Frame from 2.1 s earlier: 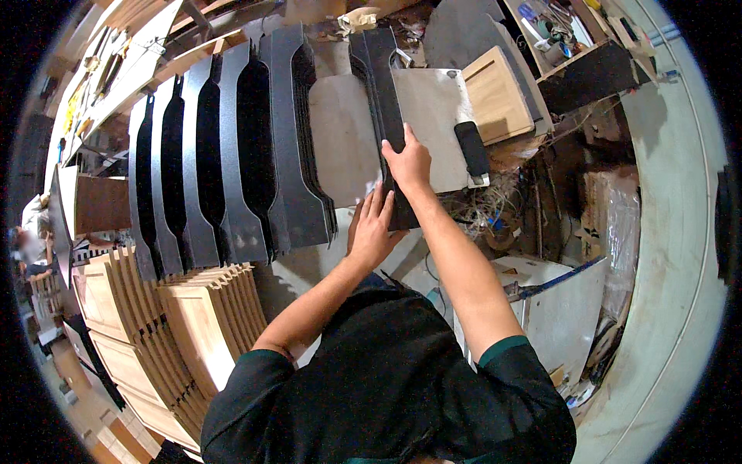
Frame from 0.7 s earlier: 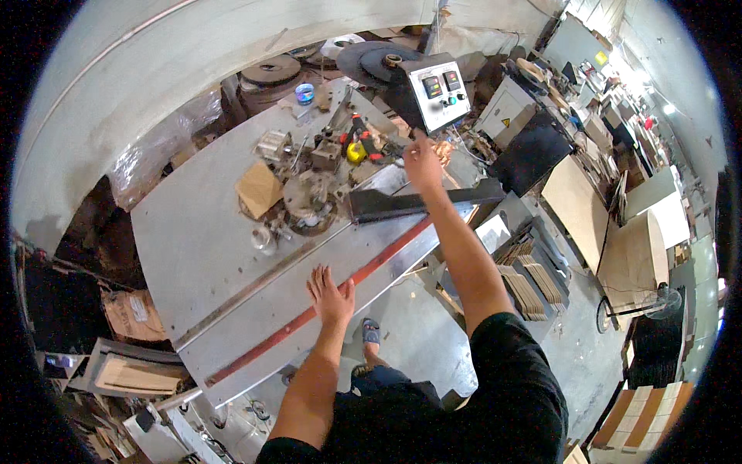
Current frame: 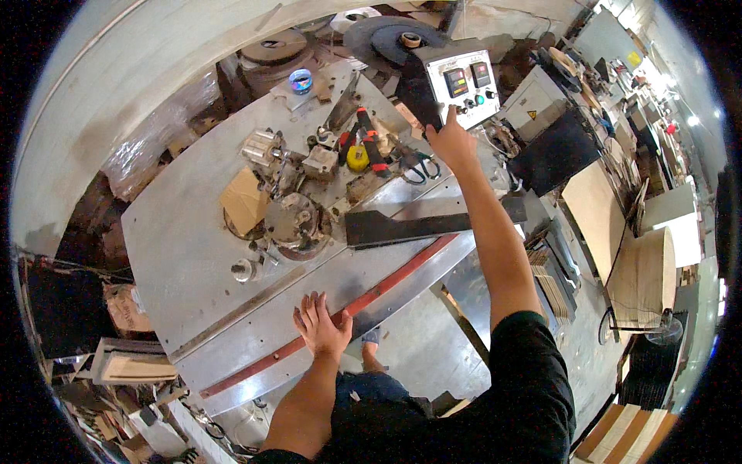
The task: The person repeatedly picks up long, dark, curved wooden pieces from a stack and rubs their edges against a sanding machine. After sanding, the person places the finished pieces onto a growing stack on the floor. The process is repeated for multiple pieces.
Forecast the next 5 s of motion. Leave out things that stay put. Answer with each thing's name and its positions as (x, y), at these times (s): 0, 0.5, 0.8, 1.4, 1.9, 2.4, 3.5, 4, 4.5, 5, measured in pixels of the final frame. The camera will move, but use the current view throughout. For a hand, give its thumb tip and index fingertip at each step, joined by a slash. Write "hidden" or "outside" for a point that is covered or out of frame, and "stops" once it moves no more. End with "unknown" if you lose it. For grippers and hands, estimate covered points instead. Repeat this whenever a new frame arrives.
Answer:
long dark curved wooden piece: (431, 225) (428, 227) (424, 248) (358, 290) (373, 284) (378, 282) (326, 292) (311, 292) (290, 290) (277, 295)
left hand: (346, 313)/(322, 294) (350, 311)/(325, 294) (348, 310)/(320, 291) (303, 294)/(271, 283) (319, 287)/(287, 273) (314, 293)/(284, 282) (268, 311)/(247, 277) (263, 308)/(250, 282) (251, 303)/(247, 291) (248, 304)/(245, 296)
right hand: (430, 128)/(456, 105) (445, 236)/(440, 209) (436, 256)/(428, 231) (371, 298)/(365, 272) (361, 293)/(361, 265) (347, 294)/(346, 271) (312, 304)/(306, 283) (292, 305)/(300, 284) (284, 302)/(291, 281) (302, 306)/(316, 280)

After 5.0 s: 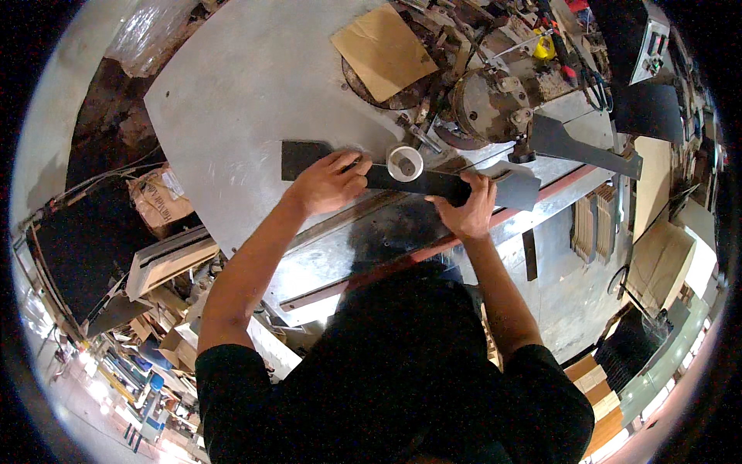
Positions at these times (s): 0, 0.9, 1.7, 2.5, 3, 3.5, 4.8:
long dark curved wooden piece: (408, 182) (364, 174) (330, 176) (297, 201) (275, 227) (228, 354) (233, 375)
left hand: (359, 189)/(356, 180) (351, 184)/(344, 158) (324, 195)/(318, 160) (270, 212)/(256, 187) (268, 241)/(246, 227) (267, 348)/(263, 341) (224, 366)/(226, 366)
right hand: (432, 196)/(465, 172) (426, 193)/(445, 167) (454, 200)/(462, 186) (422, 193)/(421, 181) (375, 164)/(378, 135) (367, 217)/(360, 206) (367, 211)/(371, 195)

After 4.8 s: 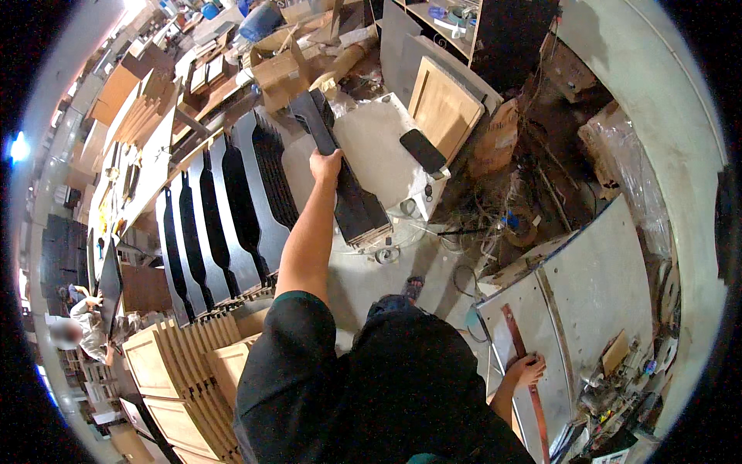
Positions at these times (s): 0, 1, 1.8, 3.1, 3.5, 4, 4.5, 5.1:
long dark curved wooden piece: (337, 169) (354, 170) stops
long dark curved wooden piece: (560, 459) (560, 459) (560, 459) (558, 457) (547, 453) (552, 439) (551, 440) (545, 438)
left hand: (340, 152)/(329, 150) (381, 154)/(363, 139) (546, 392)/(562, 379) (545, 392)/(559, 379) (551, 391)/(561, 381) (552, 398)/(563, 384) (550, 402)/(567, 379) (546, 396)/(563, 374)
right hand: (534, 355)/(540, 355) (515, 366)/(521, 366) (596, 456)/(600, 461) (545, 458)/(560, 455) (536, 448)/(551, 445) (537, 430)/(552, 427) (544, 423)/(556, 422) (545, 418)/(558, 416)

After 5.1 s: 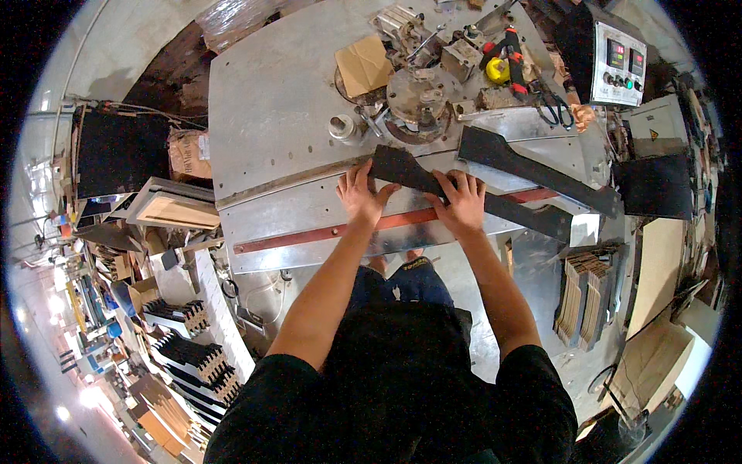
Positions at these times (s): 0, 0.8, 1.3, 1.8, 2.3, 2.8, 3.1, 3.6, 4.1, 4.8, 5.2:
long dark curved wooden piece: (473, 200) (428, 185) (403, 178) (390, 168) (361, 162) (345, 154) (337, 151) (324, 148) (307, 152) (281, 168) (259, 181)
left hand: (398, 186)/(370, 159) (346, 184)/(337, 142) (350, 173)/(342, 145) (326, 161)/(324, 137) (334, 166)/(326, 150) (316, 156)/(315, 139) (312, 155)/(316, 132) (325, 162)/(329, 138) (302, 165)/(300, 139) (255, 180)/(252, 155) (251, 203)/(248, 185)
right hand: (432, 195)/(438, 172) (390, 190)/(396, 166) (370, 179)/(392, 156) (406, 188)/(419, 167) (377, 180)/(390, 163) (391, 187)/(399, 166) (376, 184)/(383, 166) (396, 188)/(417, 171) (384, 191)/(405, 162) (372, 183)/(386, 175) (376, 153)/(394, 154)

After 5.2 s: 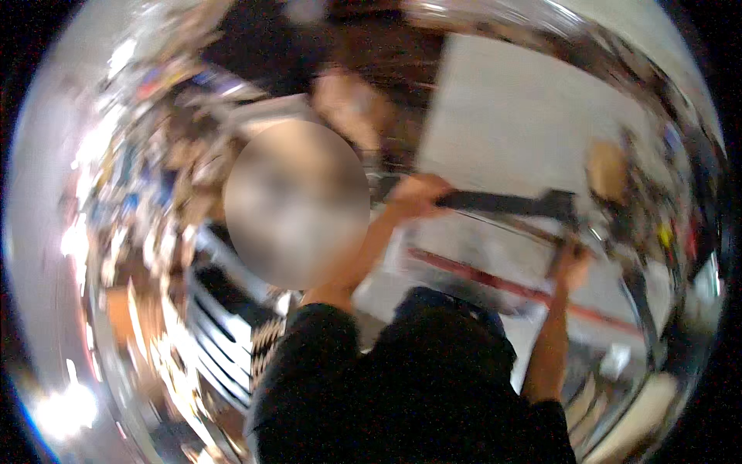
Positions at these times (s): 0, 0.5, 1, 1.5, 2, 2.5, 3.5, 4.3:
long dark curved wooden piece: (478, 202) (309, 210) (339, 287) (245, 260) (205, 257) (192, 253) (188, 243) (193, 243)
left hand: (452, 215)/(451, 192) (337, 265)/(318, 259) (324, 298)/(312, 279) (230, 279)/(204, 276) (182, 273)/(186, 248) (166, 271)/(167, 251) (170, 264)/(158, 243) (181, 263)/(166, 236)
right hand: (567, 239)/(572, 245) (539, 230)/(544, 228) (394, 285)/(369, 261) (288, 275)/(285, 259) (250, 260)/(254, 282) (251, 253)/(251, 279) (248, 251)/(258, 273) (242, 247)/(249, 276)

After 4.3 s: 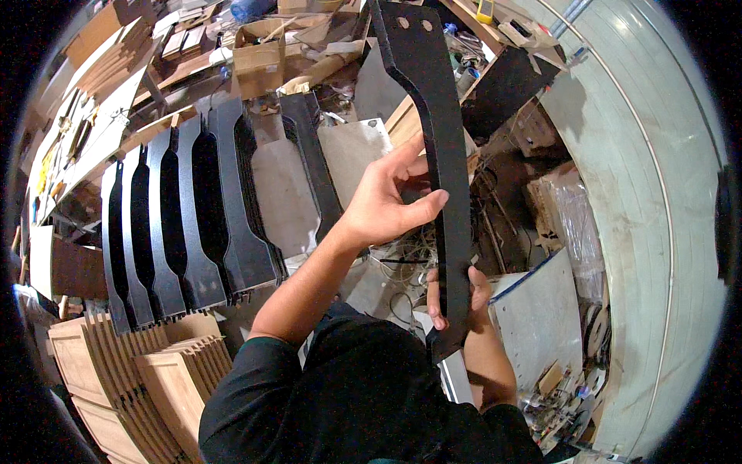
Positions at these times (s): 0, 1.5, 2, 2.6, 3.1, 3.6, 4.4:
long dark curved wooden piece: (452, 191) (323, 172) (322, 176) (321, 174) (327, 180) stops
left hand: (444, 197)/(440, 131) (331, 248)/(320, 223) (331, 261)/(318, 235) (334, 267)/(319, 238) (381, 286)/(384, 258) (438, 370)/(462, 353) (428, 365)/(456, 339)
right hand: (479, 265)/(425, 275) (328, 208)/(347, 187) (324, 208)/(347, 191) (323, 208)/(347, 192) (402, 252)/(415, 235) (475, 416)/(481, 411) (493, 454)/(505, 456)

